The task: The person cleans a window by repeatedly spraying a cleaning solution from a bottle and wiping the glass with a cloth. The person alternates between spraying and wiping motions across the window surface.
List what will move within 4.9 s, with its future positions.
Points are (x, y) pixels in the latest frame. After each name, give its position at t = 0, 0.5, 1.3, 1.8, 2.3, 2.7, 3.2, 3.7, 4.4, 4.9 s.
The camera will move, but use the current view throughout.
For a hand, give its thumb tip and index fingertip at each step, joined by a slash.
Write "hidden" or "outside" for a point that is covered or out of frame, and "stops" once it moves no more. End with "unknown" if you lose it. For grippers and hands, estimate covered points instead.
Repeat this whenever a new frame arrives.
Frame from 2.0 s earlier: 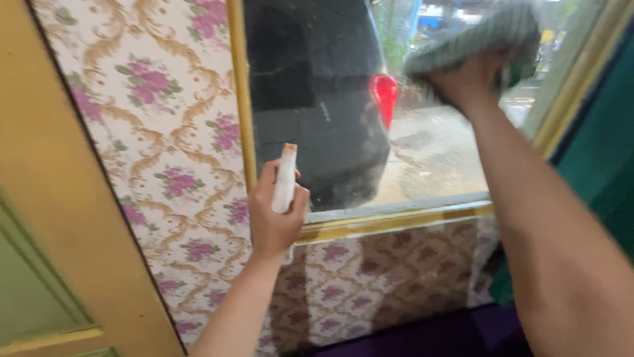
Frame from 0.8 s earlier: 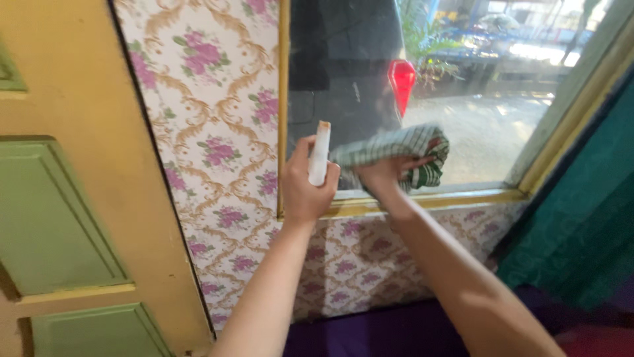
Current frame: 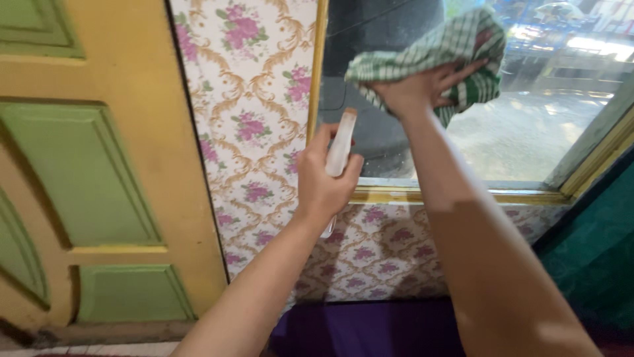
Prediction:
clear spray bottle with white trigger head: (336, 169) (300, 186) (308, 190) (312, 199) (312, 200) (324, 202) (326, 203) (325, 198) (348, 203) (364, 199)
green and white checked cloth: (441, 67) (388, 175) (414, 24) (405, 75) (369, 168) (355, 189) (410, 198) (391, 202) (472, 204) (435, 200)
left hand: (353, 154)/(346, 136) (319, 172)/(312, 158) (328, 176)/(325, 160) (330, 184)/(326, 167) (330, 188)/(327, 174) (342, 191)/(339, 176) (342, 189)/(339, 175) (343, 186)/(339, 172) (370, 189)/(368, 175) (387, 188)/(387, 173)
right hand: (359, 78)/(450, 44) (346, 171)/(379, 152) outside/(423, 4) (328, 109)/(403, 57) (318, 191)/(337, 161) (322, 226)/(318, 189) (390, 212)/(395, 191) (371, 231)/(375, 208) (445, 215)/(463, 197) (393, 213)/(425, 179)

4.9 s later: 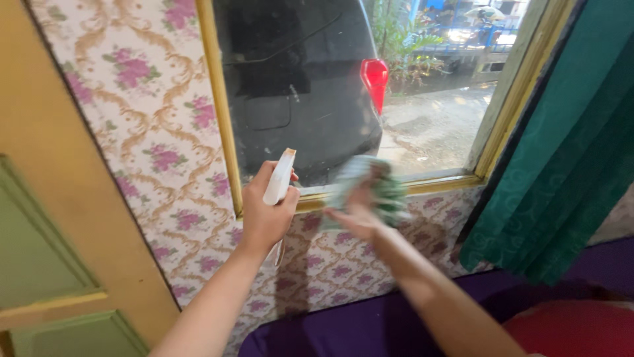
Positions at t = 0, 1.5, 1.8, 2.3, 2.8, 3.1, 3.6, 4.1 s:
clear spray bottle with white trigger head: (274, 200) (334, 166) (335, 170) (338, 173) (340, 168) (341, 167) (342, 168) (270, 152)
green and white checked cloth: (365, 191) (425, 155) (452, 42) (473, 115) (397, 177) (391, 181) (396, 159) (362, 9)
left hand: (294, 187)/(292, 174) (351, 155)/(348, 139) (350, 162)/(346, 142) (355, 164)/(348, 142) (354, 158)/(349, 137) (356, 156)/(350, 136) (354, 160)/(347, 139) (287, 139)/(284, 124)
right hand: (328, 210)/(354, 174) (386, 146)/(442, 131) (407, 51)/(464, 5) (436, 106)/(486, 92) (357, 178)/(394, 162) (348, 191)/(388, 161) (353, 175)/(374, 142) (301, 8)/outside

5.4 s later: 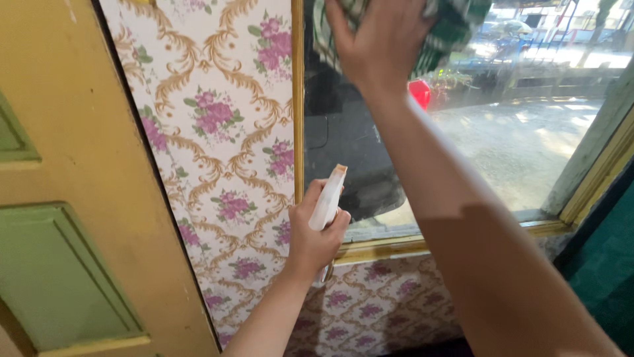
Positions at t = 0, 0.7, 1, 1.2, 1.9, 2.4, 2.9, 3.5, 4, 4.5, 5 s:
green and white checked cloth: (401, 25) (413, 197) (396, 58) (386, 10) (420, 179) (541, 53) (486, 193) (487, 38) (456, 129) (413, 168) (405, 40)
right hand: (327, 14)/outside (353, 212)/(379, 164) (322, 85)/(358, 21) (309, 3)/outside (363, 198)/(384, 152) (482, 55)/(558, 15) (422, 193)/(500, 156) (413, 21)/outside (384, 141)/(443, 91) (348, 165)/(402, 128) (332, 11)/outside

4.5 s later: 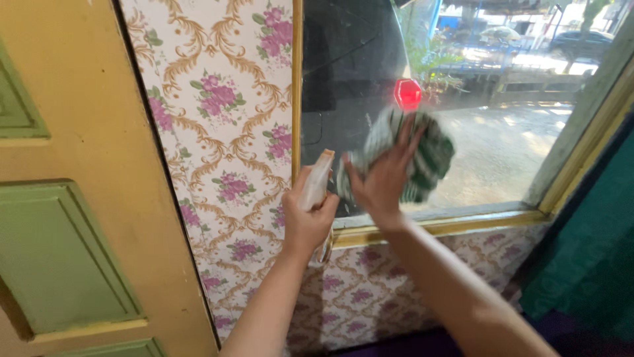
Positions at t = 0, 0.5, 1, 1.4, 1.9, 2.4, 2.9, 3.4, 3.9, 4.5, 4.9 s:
green and white checked cloth: (400, 157) (393, 38) (393, 169) (401, 112) (418, 74) (402, 192) (420, 53) (548, 101) (535, 198) (342, 82) (414, 101)
left hand: (331, 191)/(329, 170) (330, 193)/(329, 175) (332, 193)/(331, 172) (330, 193)/(330, 172) (329, 194)/(330, 175) (329, 192)/(329, 174) (330, 192)/(328, 161) (330, 193)/(331, 171) (340, 196)/(339, 172) (345, 199)/(342, 171) (343, 199)/(341, 179)
right hand: (340, 154)/(390, 120) (327, 10)/outside (337, 174)/(366, 141) (341, 114)/(370, 81) (354, 74)/(397, 43) (343, 195)/(393, 168) (347, 69)/(394, 8) (512, 89)/(577, 77) (526, 167)/(556, 185) (298, 111)/(322, 54) (366, 136)/(377, 88)

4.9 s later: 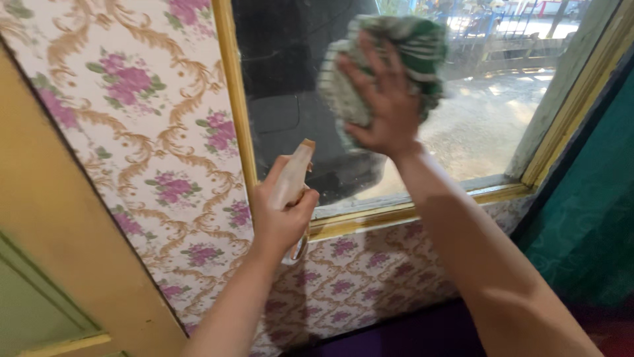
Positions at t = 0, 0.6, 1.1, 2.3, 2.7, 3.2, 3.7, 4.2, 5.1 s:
clear spray bottle with white trigger head: (291, 198) (294, 201) (300, 202) (304, 200) (305, 201) (303, 199) (304, 199) (299, 199) (295, 198)
green and white checked cloth: (384, 74) (520, 168) (478, 190) (507, 177) (493, 183) (395, 174) (491, 133) (518, 143) (478, 66)
left hand: (310, 188)/(307, 167) (313, 191)/(315, 167) (321, 192)/(322, 169) (320, 190)/(323, 169) (325, 188)/(326, 166) (322, 188)/(321, 167) (321, 188)/(320, 167) (321, 186)/(319, 165) (314, 188)/(312, 166)
right hand: (335, 117)/(342, 62) (501, 143)/(541, 148) (448, 165)/(495, 169) (453, 189)/(483, 190) (445, 194)/(468, 187) (347, 218)/(382, 183) (436, 182)/(473, 125) (463, 169)/(502, 144) (408, 113)/(474, 22)

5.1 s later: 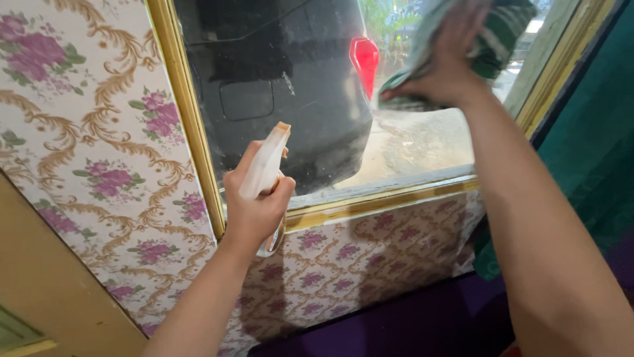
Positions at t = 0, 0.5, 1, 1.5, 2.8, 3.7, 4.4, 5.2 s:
clear spray bottle with white trigger head: (265, 186) (269, 190) (281, 187) (276, 189) (200, 246) (240, 240) (241, 210) (256, 196)
green and white checked cloth: (461, 50) (502, 128) (423, 181) (386, 24) (327, 7) (313, 148) (458, 130) (522, 144)
left hand: (286, 176)/(284, 152) (291, 178)/(290, 154) (303, 174)/(298, 149) (298, 174)/(294, 148) (228, 228)/(219, 189) (265, 223)/(258, 197) (266, 194)/(261, 170) (283, 182)/(275, 154)
right hand: (389, 99)/(457, 2) (456, 114)/(518, 112) (369, 185)/(402, 185) outside (217, 13)/outside (301, 185)/(257, 136) (417, 191)/(423, 110) (462, 184)/(494, 147)

